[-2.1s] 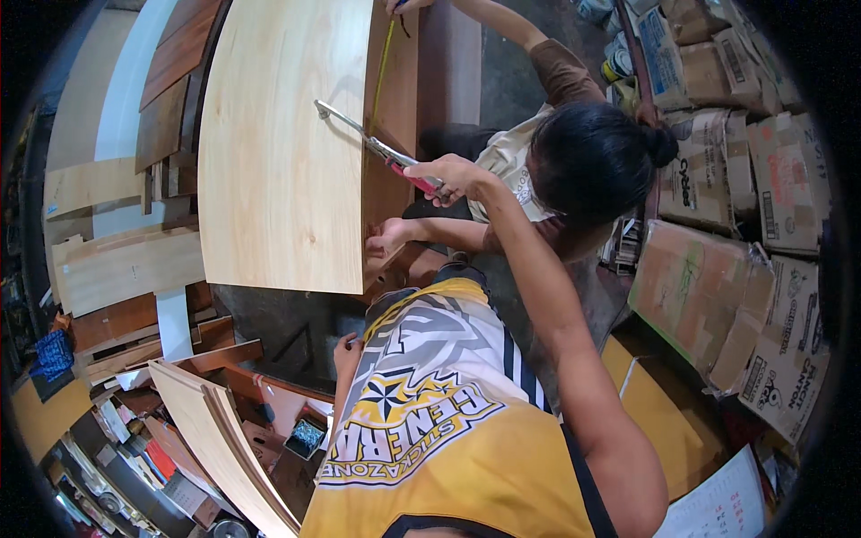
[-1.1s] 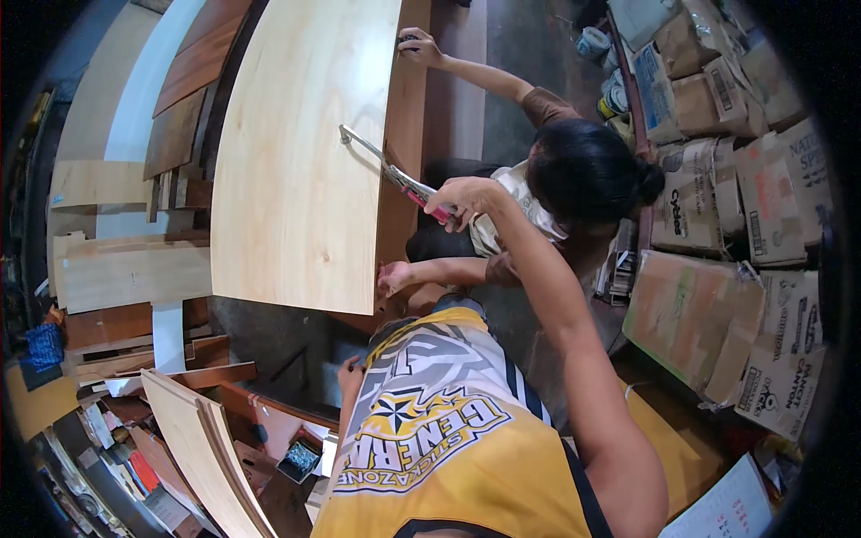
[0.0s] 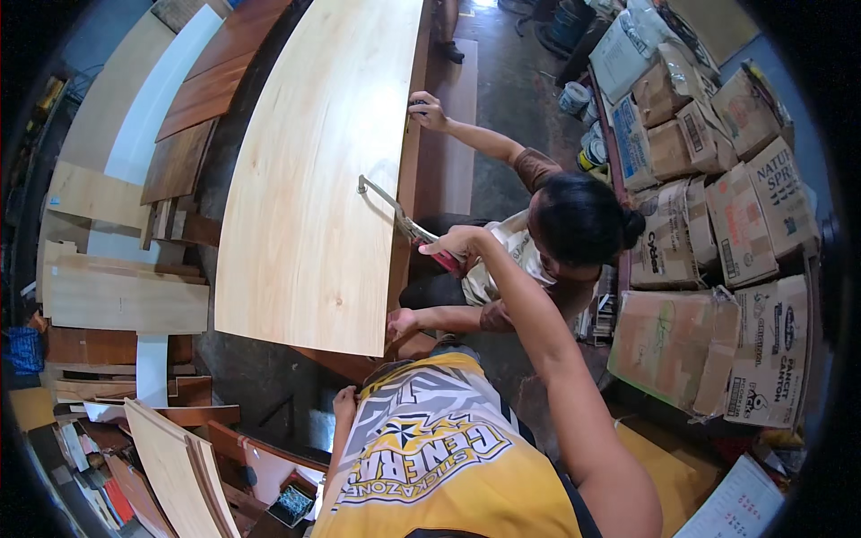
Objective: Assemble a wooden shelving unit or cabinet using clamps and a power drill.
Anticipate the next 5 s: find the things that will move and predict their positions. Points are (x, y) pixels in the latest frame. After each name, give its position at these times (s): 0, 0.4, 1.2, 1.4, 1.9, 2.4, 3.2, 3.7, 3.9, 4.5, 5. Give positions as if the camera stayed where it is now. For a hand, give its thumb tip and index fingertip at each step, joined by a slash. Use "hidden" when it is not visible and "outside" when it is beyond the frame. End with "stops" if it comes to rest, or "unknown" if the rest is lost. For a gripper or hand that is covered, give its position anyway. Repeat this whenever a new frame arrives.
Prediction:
left hand: (349, 382)/(355, 385) (384, 342)/(381, 361) (436, 226)/(436, 242) (435, 226)/(437, 242) (434, 227)/(436, 244) (322, 283)/(302, 268) stops

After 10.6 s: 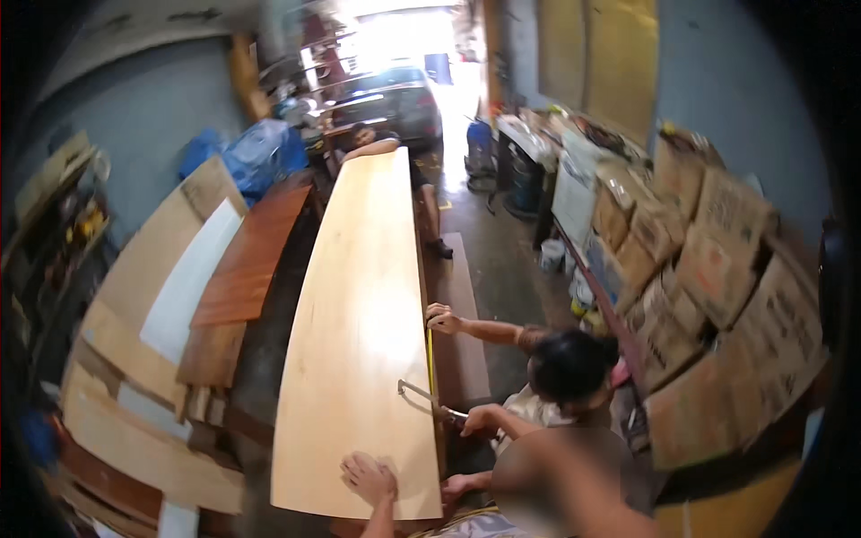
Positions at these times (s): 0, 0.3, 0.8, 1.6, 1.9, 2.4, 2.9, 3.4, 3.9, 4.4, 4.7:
right hand: (456, 433)/(464, 430) (465, 432)/(477, 429) (466, 430)/(481, 430) (466, 436)/(476, 433) (472, 438)/(481, 435) (475, 440)/(484, 438) (473, 442)/(484, 435) (472, 443)/(485, 436) (470, 446)/(489, 441) (467, 445)/(482, 440) (467, 438)/(475, 429)

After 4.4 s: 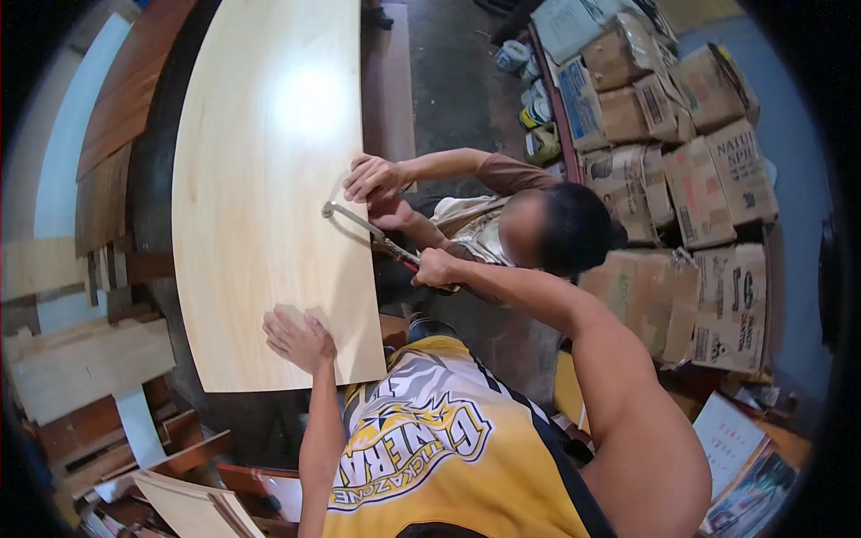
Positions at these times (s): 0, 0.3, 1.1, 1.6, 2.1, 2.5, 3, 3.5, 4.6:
left hand: (307, 312)/(274, 306) (311, 315)/(284, 308) (377, 237)/(382, 227) (365, 246)/(387, 237) (369, 241)/(405, 232) (375, 240)/(386, 230) (376, 240)/(383, 220) (373, 241)/(376, 234) (391, 239)/(403, 247)
right hand: (412, 279)/(428, 272) (414, 272)/(422, 259) (407, 238)/(424, 246) (404, 244)/(420, 249) (404, 247)/(413, 248) (384, 203)/(366, 190) (380, 210)/(369, 201) (374, 234)/(381, 231) (402, 263)/(411, 266)

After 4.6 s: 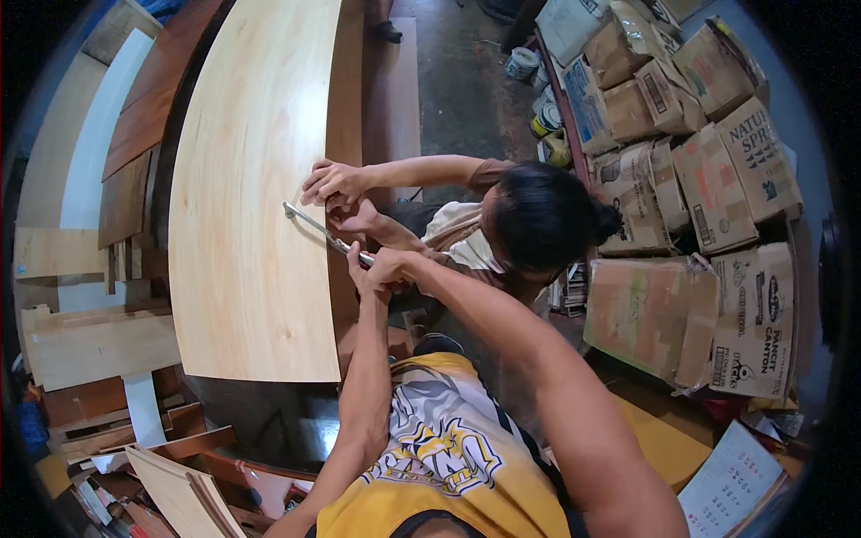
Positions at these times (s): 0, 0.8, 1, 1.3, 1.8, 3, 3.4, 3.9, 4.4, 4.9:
left hand: (350, 243)/(365, 251) (366, 246)/(371, 249) (369, 246)/(375, 250) (361, 279)/(365, 272) (370, 376)/(364, 371) (300, 413)/(302, 416) (285, 416)/(290, 421) (218, 402)/(221, 403) (187, 380)/(191, 379) (164, 366)/(166, 366)
right hand: (358, 265)/(373, 270) (374, 277)/(381, 273) (371, 278)/(377, 271) (395, 266)/(396, 269) (469, 355)/(472, 348) (262, 352)/(259, 336) (210, 321)/(220, 317) (179, 382)/(194, 380) (207, 339)/(214, 334) (196, 326)/(208, 322)

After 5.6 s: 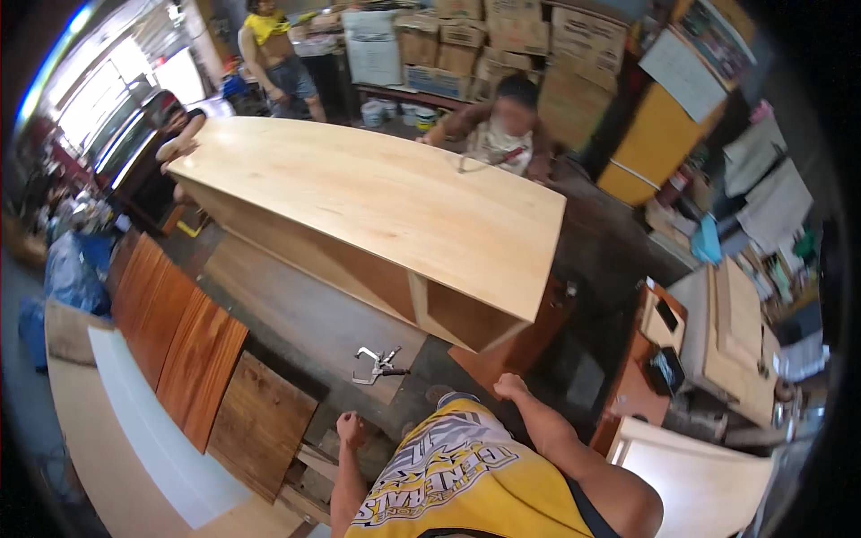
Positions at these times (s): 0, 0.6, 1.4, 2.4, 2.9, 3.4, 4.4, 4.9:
left hand: (357, 410)/(359, 410) (380, 467)/(383, 471) (472, 426)/(468, 424) (508, 330)/(507, 335) (506, 318)/(502, 321) (502, 418)/(503, 412) unknown
right hand: (496, 385)/(499, 383) (504, 456)/(506, 457) (528, 434)/(530, 438) (550, 391)/(552, 397) (550, 366)/(545, 369) (655, 369)/(623, 381) (395, 449)/(404, 448) (411, 465)/(417, 459)

